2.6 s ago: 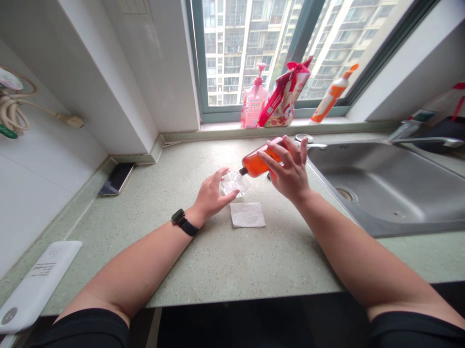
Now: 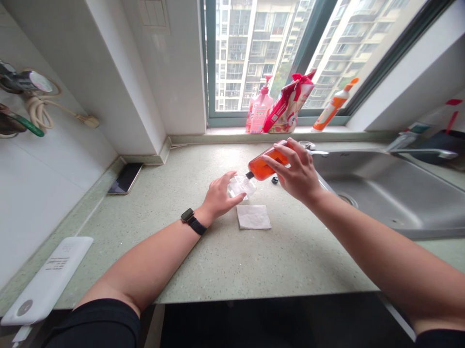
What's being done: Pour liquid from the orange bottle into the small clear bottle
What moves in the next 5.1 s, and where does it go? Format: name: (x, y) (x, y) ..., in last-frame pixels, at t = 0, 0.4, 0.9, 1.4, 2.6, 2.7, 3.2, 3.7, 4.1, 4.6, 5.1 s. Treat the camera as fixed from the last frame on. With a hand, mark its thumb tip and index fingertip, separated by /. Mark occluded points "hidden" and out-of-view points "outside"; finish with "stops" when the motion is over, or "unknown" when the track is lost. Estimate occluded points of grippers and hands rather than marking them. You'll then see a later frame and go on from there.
orange bottle: (267, 162) (266, 161) (266, 161) (265, 161) (261, 161) (261, 161) (255, 162) (253, 162) (252, 163) (256, 162) (259, 165)
right hand: (279, 169)/(264, 157) (280, 167)/(260, 157) (278, 166)/(259, 157) (278, 167)/(258, 157) (273, 166)/(254, 159) (271, 167)/(254, 160) (264, 165)/(248, 160) (262, 166)/(245, 161) (259, 167)/(245, 159) (260, 165)/(248, 156) (270, 170)/(252, 157)

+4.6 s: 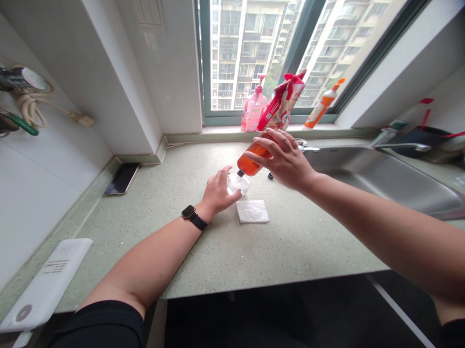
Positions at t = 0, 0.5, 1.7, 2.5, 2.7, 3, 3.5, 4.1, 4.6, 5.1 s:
orange bottle: (255, 157) (257, 160) (260, 164) (265, 165) stops
folded white tissue: (252, 211) (252, 211) (252, 211) (252, 211) (252, 211) (254, 214) (267, 159) (255, 177) (251, 182) (252, 179)
right hand: (258, 161)/(246, 153) (267, 165)/(250, 153) (253, 175)/(261, 160) (266, 175)/(265, 179) (254, 198)/(255, 198) (258, 207)/(253, 205) (275, 167)/(277, 167) (252, 190)/(250, 184) (252, 188)/(241, 184) (254, 186)/(243, 177)

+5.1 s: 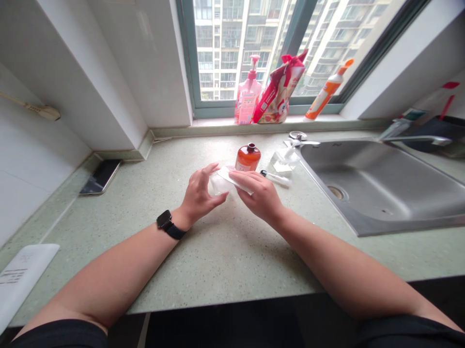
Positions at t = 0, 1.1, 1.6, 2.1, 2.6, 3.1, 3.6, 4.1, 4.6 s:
small clear square bottle: (218, 183) (211, 170) (210, 168) (213, 171) (217, 174) (221, 177) (222, 180) (225, 184) (229, 186)
folded white tissue: (232, 180) (235, 183) (230, 220) (232, 233) stops
white pump head with tube: (279, 179) (279, 179) (279, 179) (279, 179) (276, 178) (281, 172) (254, 164) (252, 167) (255, 170)
left hand: (228, 193)/(218, 165) (215, 179)/(203, 156) (215, 178)/(201, 155) (216, 180)/(203, 156) (219, 183)/(208, 160) (223, 188)/(213, 163) (225, 191)/(218, 166) (228, 195)/(222, 169) (230, 199)/(224, 171)
right hand: (238, 186)/(225, 177) (241, 179)/(235, 179) (235, 216)/(237, 214) (234, 214)/(240, 211) (276, 180)/(280, 174) (279, 178)/(282, 175) (253, 171)/(254, 162) (252, 170)/(255, 164) (253, 174)/(255, 168)

